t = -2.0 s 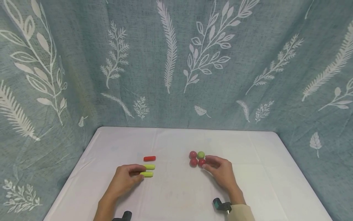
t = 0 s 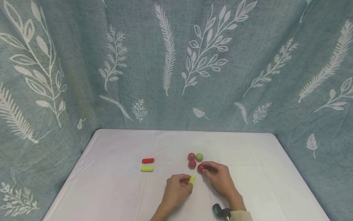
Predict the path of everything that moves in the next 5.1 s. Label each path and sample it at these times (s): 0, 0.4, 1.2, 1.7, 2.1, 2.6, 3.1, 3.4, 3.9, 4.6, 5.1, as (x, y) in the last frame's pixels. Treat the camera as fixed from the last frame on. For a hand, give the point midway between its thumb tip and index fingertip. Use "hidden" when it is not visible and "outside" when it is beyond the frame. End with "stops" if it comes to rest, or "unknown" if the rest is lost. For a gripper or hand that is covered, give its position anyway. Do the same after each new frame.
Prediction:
yellow magnetic stick: (192, 180) (196, 180) (200, 176) (200, 176) (200, 176) (202, 173) stops
red magnetic ball: (192, 165) (192, 165) (192, 165) (192, 165) (192, 165) (192, 165) (192, 165) (192, 165) (192, 163) (196, 179) (201, 184)
left hand: (185, 179) (189, 180) (193, 176) (193, 177) (193, 177) (194, 176) (187, 168) (184, 160) (186, 161) (190, 176) (195, 181)

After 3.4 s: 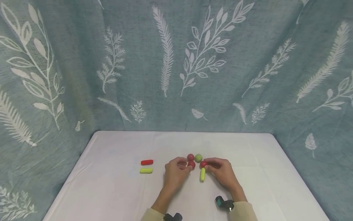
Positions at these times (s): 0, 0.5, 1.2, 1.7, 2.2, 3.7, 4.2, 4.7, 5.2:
yellow magnetic stick: (202, 175) (202, 175) (202, 175) (202, 174) (203, 174) (204, 168) stops
red magnetic ball: (191, 165) (191, 164) (195, 180) (200, 186) (201, 184) (203, 178) stops
left hand: (183, 162) (185, 162) (189, 177) (194, 182) (194, 181) (195, 174) (194, 175) (152, 166) (137, 167)
right hand: (197, 162) (197, 162) (196, 162) (197, 162) (196, 163) (199, 157) (200, 157) (201, 158) (201, 173)

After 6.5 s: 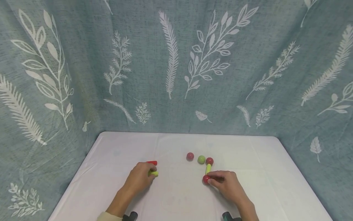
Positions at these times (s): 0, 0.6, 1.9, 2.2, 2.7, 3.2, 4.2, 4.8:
yellow magnetic stick: (154, 173) (185, 187) (207, 191) stops
left hand: (150, 173) (179, 186) (200, 186) (200, 186) (200, 185) stops

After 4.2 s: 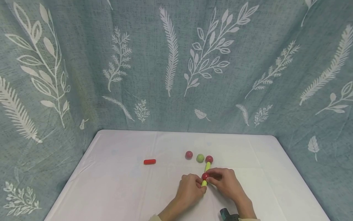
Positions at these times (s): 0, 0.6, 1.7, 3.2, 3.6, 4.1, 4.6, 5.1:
red magnetic ball: (189, 155) (189, 155) (189, 155) (192, 179) (199, 191) (204, 193) stops
left hand: (197, 183) (195, 183) (182, 150) (187, 176) (193, 188) (198, 191) stops

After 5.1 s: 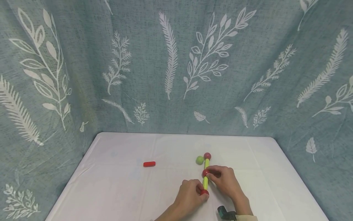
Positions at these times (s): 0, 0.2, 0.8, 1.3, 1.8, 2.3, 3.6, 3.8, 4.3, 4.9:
red magnetic stick: (149, 164) (149, 164) (149, 164) (149, 164) (149, 164) (149, 164) (151, 163) (155, 162) (172, 175) (192, 193)
left hand: (198, 191) (198, 190) (198, 188) (188, 180) (156, 159) (140, 156) (145, 162) (149, 162) (166, 175) (186, 192)

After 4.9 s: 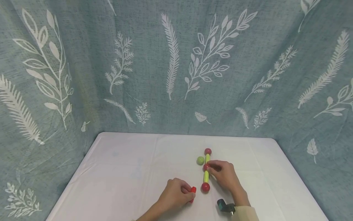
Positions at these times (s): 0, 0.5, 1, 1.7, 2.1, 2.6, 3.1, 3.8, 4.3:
red magnetic stick: (192, 193) (203, 201) (205, 199) stops
left hand: (187, 192) (195, 197) (196, 196) (197, 194) (197, 194) (197, 194) (194, 192) (187, 160) (194, 156)
right hand: (198, 165) (199, 164) (198, 164) (199, 164) (199, 163) (198, 163) (201, 163) (205, 184) (198, 196)

